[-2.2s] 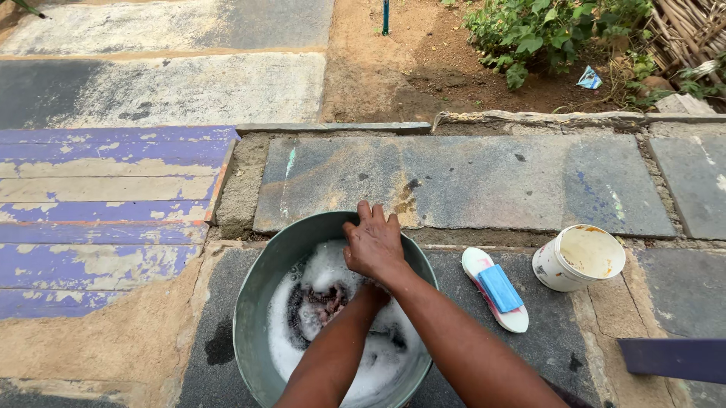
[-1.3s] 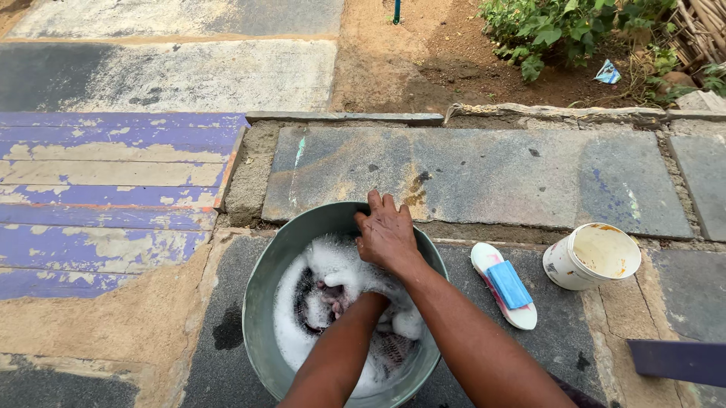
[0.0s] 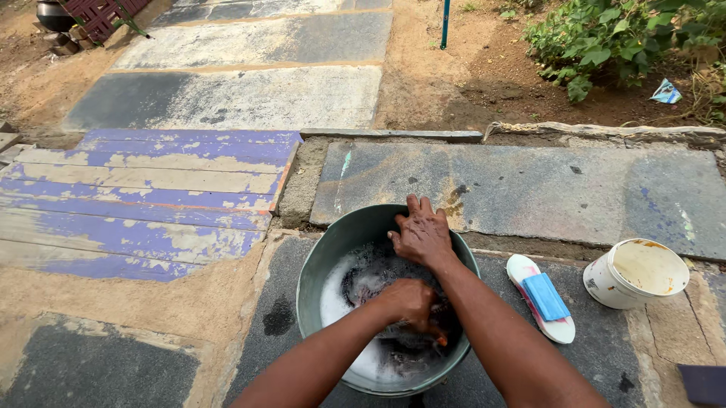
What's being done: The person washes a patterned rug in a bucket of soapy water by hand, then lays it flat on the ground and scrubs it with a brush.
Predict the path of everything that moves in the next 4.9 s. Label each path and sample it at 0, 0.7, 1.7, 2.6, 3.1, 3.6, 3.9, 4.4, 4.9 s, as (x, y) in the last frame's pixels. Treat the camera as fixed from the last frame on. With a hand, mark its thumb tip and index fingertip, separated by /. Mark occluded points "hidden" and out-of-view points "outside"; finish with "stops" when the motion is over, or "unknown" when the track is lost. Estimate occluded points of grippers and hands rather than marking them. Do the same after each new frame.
dark patterned woven rug: (391, 306) (383, 300) (387, 305) (404, 306) (387, 285) (385, 307) (381, 293) (383, 311) (381, 311)
left hand: (436, 348)/(425, 315) (406, 334)/(403, 281) (419, 344)/(420, 330) (407, 301)/(406, 276) (423, 298)/(422, 281) (418, 340)/(423, 330) (428, 302)/(425, 292) (420, 350)/(424, 337) (428, 332)/(429, 318)
right hand: (391, 238)/(402, 224) (395, 239)/(396, 221) (395, 247)/(399, 226) (401, 248)/(399, 227) (397, 247)/(398, 222) stops

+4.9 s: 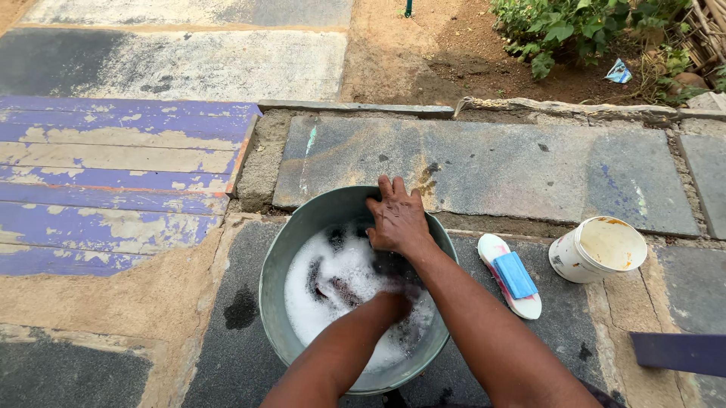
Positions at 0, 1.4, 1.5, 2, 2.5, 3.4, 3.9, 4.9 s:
green plastic bucket: (358, 290) (360, 286) (359, 286) (363, 283) (368, 279) (374, 278) stops
dark patterned woven rug: (361, 295) (369, 283) (372, 280) (370, 269) (373, 281) (364, 281) (385, 281) (384, 268)
left hand: (408, 315)/(409, 300) (402, 316)/(398, 292) (405, 315)/(402, 290) (397, 285)/(388, 247) (329, 222)/(335, 198) (327, 203)/(336, 196) stops
right hand: (373, 234)/(376, 206) (374, 230)/(374, 200) (372, 229)/(375, 202) (366, 223)/(372, 202) (365, 218)/(369, 199) (321, 267)/(328, 249) (379, 328)/(374, 326) (337, 249)/(335, 245)

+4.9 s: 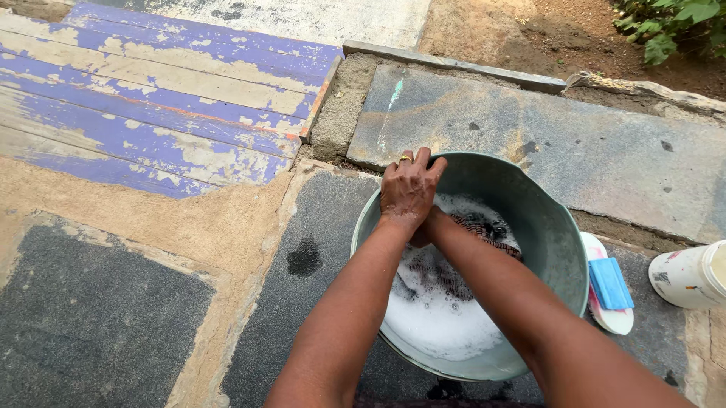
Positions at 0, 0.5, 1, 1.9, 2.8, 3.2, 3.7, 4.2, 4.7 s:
dark patterned woven rug: (459, 252) (460, 247) (469, 252) (464, 248) (429, 262) (428, 276) (454, 282) (444, 275) (446, 272)
right hand: (408, 222)/(403, 218) (441, 273)/(436, 267) (426, 260)/(427, 252) (421, 266)/(416, 252) (390, 239)/(396, 216) (385, 271)/(396, 249) (449, 280)/(460, 249) (424, 267)/(421, 205) (412, 282)/(423, 258)

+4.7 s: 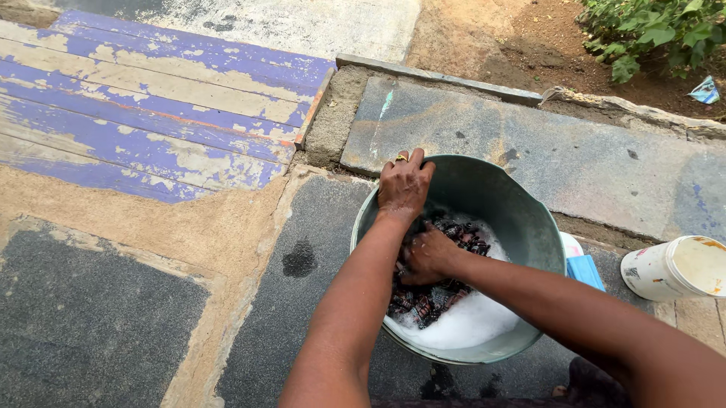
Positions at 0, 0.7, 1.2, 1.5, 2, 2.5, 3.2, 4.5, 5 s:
dark patterned woven rug: (437, 272) (435, 281) (436, 277) (443, 272) (439, 262) (432, 250) (433, 262) (427, 265) (439, 249)
right hand: (405, 282)/(415, 259) (402, 264)/(410, 261) (395, 265)/(397, 252) (416, 289)/(418, 261) (393, 271)/(376, 244) (436, 290)/(394, 270) (466, 301)/(420, 292) (443, 258)/(407, 246) (424, 244)/(415, 233)

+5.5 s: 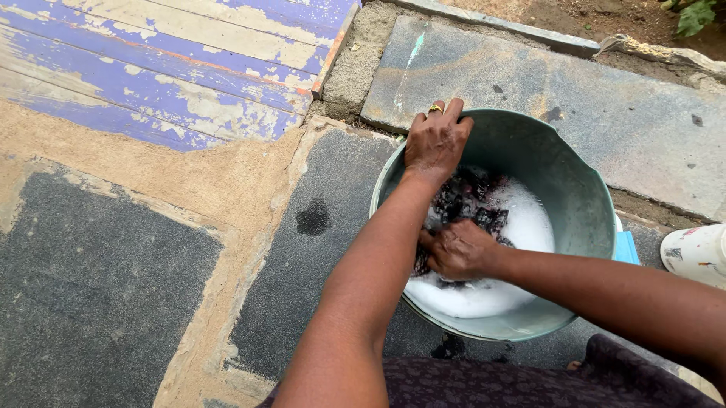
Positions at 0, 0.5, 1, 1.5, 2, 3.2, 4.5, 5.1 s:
green plastic bucket: (493, 224) (490, 232) (496, 236) (487, 244) (393, 189) (347, 183) (340, 177) (341, 178)
dark patterned woven rug: (463, 221) (460, 229) (454, 242) (454, 231) (368, 204) (339, 197) (528, 172) (536, 174)
left hand: (455, 126)/(461, 128) (453, 131)/(459, 134) (452, 131)/(461, 135) (449, 139)/(455, 141) (305, 150)/(309, 140) (354, 196)/(346, 177) (483, 150)/(458, 126) (437, 152)/(429, 144)
right hand: (435, 257)/(428, 233) (416, 212)/(421, 208) (418, 205)/(428, 204) (429, 221)/(438, 212) (432, 180)/(430, 167) (407, 150)/(402, 140) (554, 146)/(544, 135) (434, 125)/(424, 106)

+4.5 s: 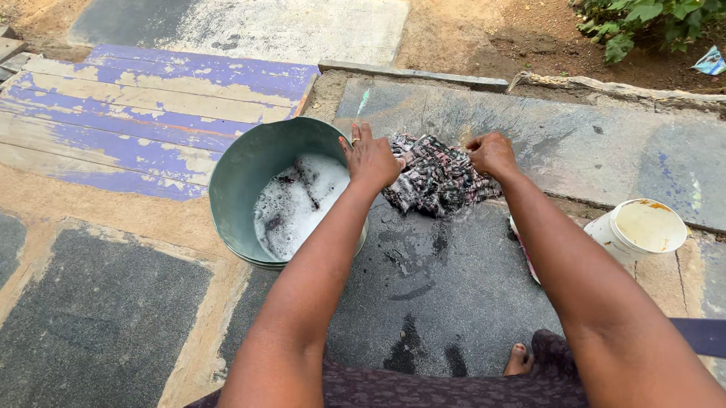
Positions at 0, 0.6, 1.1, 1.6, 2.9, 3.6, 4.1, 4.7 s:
green plastic bucket: (288, 194) (291, 196) (289, 191) (265, 191) stops
dark patterned woven rug: (437, 176) (440, 176) (440, 176) (440, 176) (437, 172) (434, 176) (433, 186) (460, 77)
left hand: (399, 162)/(380, 146) (374, 170)/(369, 165) (366, 172)/(364, 162) (340, 186)/(322, 155) (413, 218)/(408, 190) (405, 200)/(403, 199) (407, 211)/(410, 191) (368, 50)/(373, 38)
right hand: (478, 157)/(469, 149) (362, 148)/(357, 135) (371, 147)/(364, 137) (351, 172)/(348, 165) (460, 217)/(446, 185) (446, 228)/(437, 214) (464, 235)/(455, 221) (577, 79)/(580, 67)

